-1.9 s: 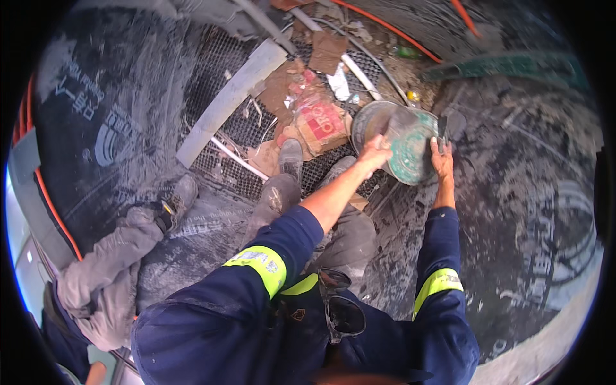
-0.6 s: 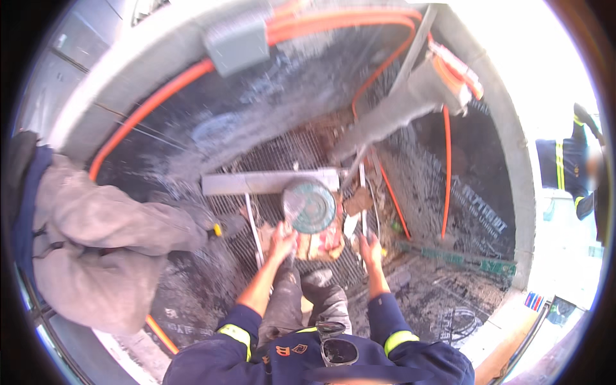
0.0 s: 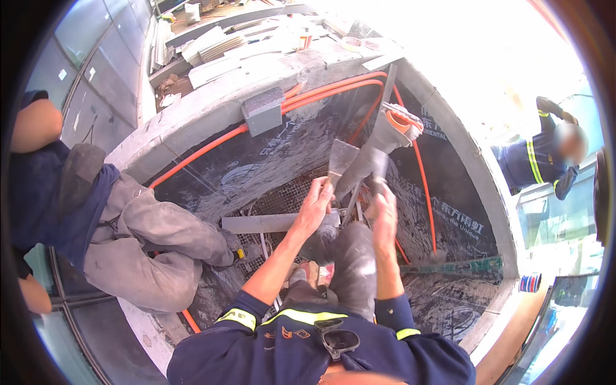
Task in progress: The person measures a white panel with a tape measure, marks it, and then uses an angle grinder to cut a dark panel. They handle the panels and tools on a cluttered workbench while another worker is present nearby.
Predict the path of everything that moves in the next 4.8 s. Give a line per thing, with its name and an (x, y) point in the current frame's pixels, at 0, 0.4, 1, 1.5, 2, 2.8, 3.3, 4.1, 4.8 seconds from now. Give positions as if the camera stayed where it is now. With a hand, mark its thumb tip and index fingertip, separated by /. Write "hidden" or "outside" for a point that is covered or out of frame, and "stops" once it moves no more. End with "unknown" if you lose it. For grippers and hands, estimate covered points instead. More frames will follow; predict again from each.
wide putty knife: (339, 164) (295, 113) (284, 49) (272, 55) (265, 60) (374, 41) (349, 21) (332, 32) (314, 55)
narrow putty knife: (378, 169) (285, 122) (274, 52) (263, 61) (258, 65) (368, 38) (346, 21) (323, 32) (304, 51)
left hand: (330, 187)/(331, 180) (305, 136)/(302, 132) (280, 62)/(274, 61) (270, 70)/(263, 66) (266, 72)/(253, 70) (371, 36)/(362, 40) (353, 23)/(349, 25) (332, 34)/(320, 34) (314, 55)/(304, 56)
right hand: (378, 197)/(377, 184) (356, 161)/(351, 146) (454, 103)/(457, 106) (451, 106)/(456, 110) (448, 106)/(452, 110) (453, 113)/(456, 114) (453, 114)/(455, 116) (452, 113)/(455, 114) (455, 117)/(457, 117)

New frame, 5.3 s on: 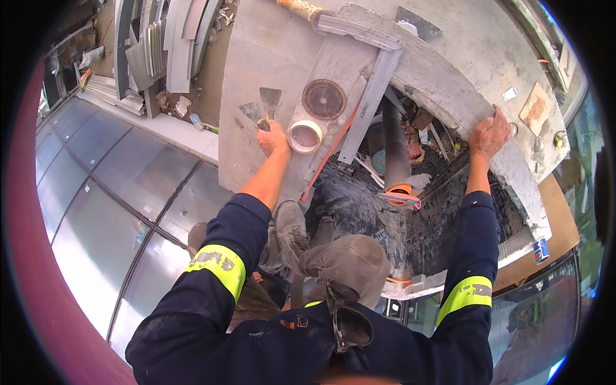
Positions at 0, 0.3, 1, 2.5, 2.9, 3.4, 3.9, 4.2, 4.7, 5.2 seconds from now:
wide putty knife: (269, 102) (270, 100) (295, 98) (286, 42) (286, 42) (286, 42) (290, 39) (264, 130) (303, 220) (264, 211)
narrow putty knife: (254, 115) (253, 112) (279, 104) (275, 43) (275, 43) (275, 43) (279, 40) (254, 120) (296, 220) (254, 213)
left hand: (271, 121)/(266, 125) (270, 118)/(263, 123) (288, 113)/(284, 119) (219, 2)/outside (254, 2)/(249, 1) (250, 7)/(244, 6) (258, 3)/(253, 4) (264, 3)/outside outside (215, 1)/(215, 4)
right hand: (490, 118)/(496, 103) (489, 117)/(495, 104) (404, 173)/(406, 167) (309, 184)/(321, 194) (303, 186)/(314, 196) (274, 165)/(276, 168) (264, 40)/(275, 50) (251, 109)/(251, 124) (291, 212)/(293, 219) (256, 208)/(259, 224)

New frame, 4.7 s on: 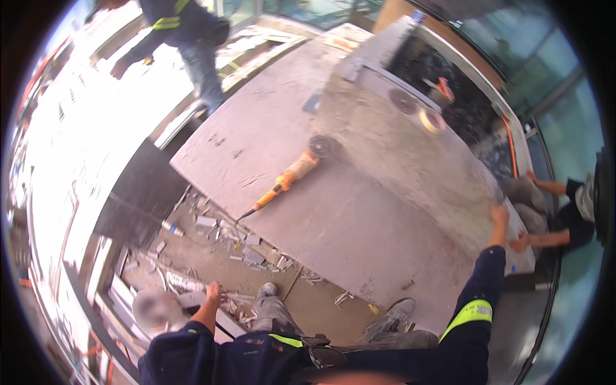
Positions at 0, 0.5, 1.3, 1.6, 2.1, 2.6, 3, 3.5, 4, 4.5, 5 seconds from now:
narrow putty knife: (497, 196) (506, 209) hidden hidden hidden hidden hidden hidden hidden hidden hidden
left hand: (218, 280)/(222, 285) (232, 298)/(236, 301) (264, 325)/(275, 323) (258, 317)/(259, 316) (256, 361)/(255, 358) (185, 315)/(188, 313) (140, 285)/(143, 283) (144, 317)/(146, 323) (125, 301)/(131, 300) (105, 277)/(113, 272) (101, 267)/(111, 259)
right hand: (491, 205)/(497, 206) (500, 210)/(513, 205) (316, 362)/(315, 359) (337, 347)/(338, 346) (326, 313)/(330, 310) (269, 291)/(281, 289) (221, 261)/(232, 259) (193, 234)/(203, 234) (195, 186)/(206, 184) (200, 186)/(213, 181) (195, 188)/(208, 179)

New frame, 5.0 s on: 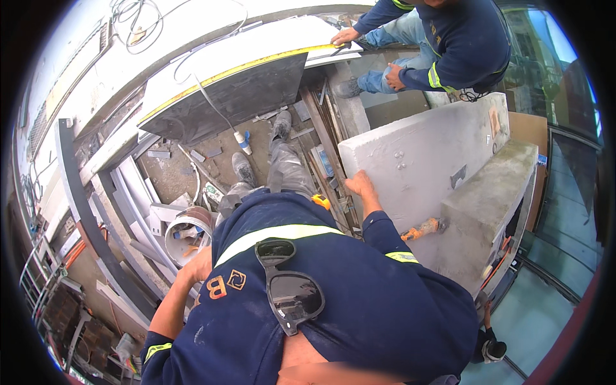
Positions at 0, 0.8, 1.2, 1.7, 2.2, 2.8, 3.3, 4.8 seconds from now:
left hand: (229, 272)/(234, 249) (226, 272)/(230, 246) (225, 273)/(230, 246) (222, 273)/(228, 245) (221, 269)/(229, 240) (220, 269)/(226, 242) (199, 174)/(194, 173) (186, 109)/(175, 113)
right hand: (349, 182)/(360, 176) (350, 183)/(359, 177) (351, 183)/(360, 177) (350, 182)/(361, 178) (350, 183)/(360, 179) (350, 183)/(360, 178) (350, 184)/(361, 182) (346, 175)/(342, 181)

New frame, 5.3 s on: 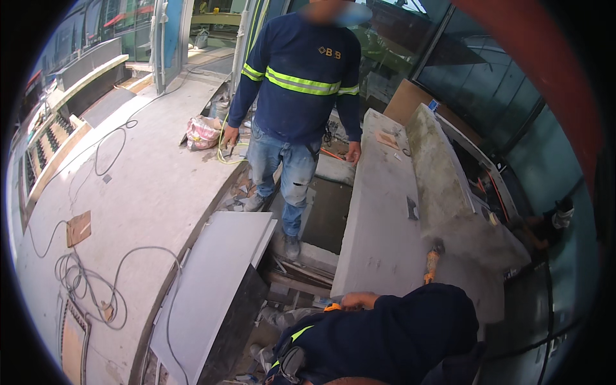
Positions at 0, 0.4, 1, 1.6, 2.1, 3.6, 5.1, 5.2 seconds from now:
left hand: (211, 362)/(201, 366) (209, 375)/(197, 376) (202, 382)/(188, 380) outside (194, 383)/(178, 373) (212, 384)/(193, 379) (243, 328)/(231, 312) (259, 308)/(249, 286)
right hand: (341, 307)/(343, 311) (327, 304)/(327, 306) (377, 254)/(385, 230) (465, 179)/(480, 160) (463, 188)/(475, 170) (349, 307)/(357, 292) (342, 316)/(355, 296) (343, 317)/(355, 296)

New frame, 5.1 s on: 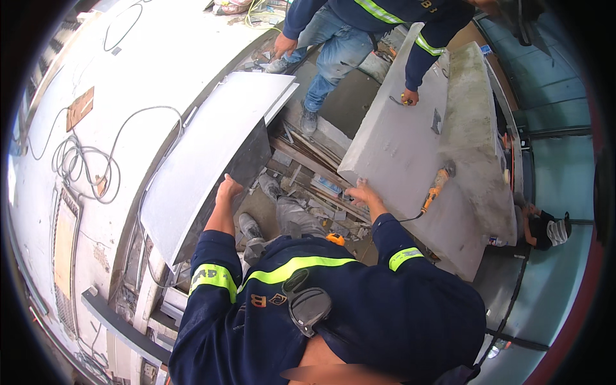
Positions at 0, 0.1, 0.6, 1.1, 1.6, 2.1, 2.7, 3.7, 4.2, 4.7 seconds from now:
left hand: (240, 187)/(230, 169) (263, 163)/(257, 138) (347, 100)/(350, 55) (222, 190)/(211, 174) (202, 242)/(185, 228) (204, 239)/(185, 227) (203, 239)/(185, 227) (200, 239)/(184, 228) (195, 237)/(184, 225) (240, 147)/(219, 127)
right hand: (346, 195)/(362, 179) (346, 196)/(363, 179) (345, 194)/(360, 182) (336, 157)/(341, 147) (344, 89)/(367, 73) (370, 52)/(381, 47) (368, 64)/(381, 56) (342, 99)/(355, 84) (361, 156)/(375, 152) (353, 157)/(374, 153)

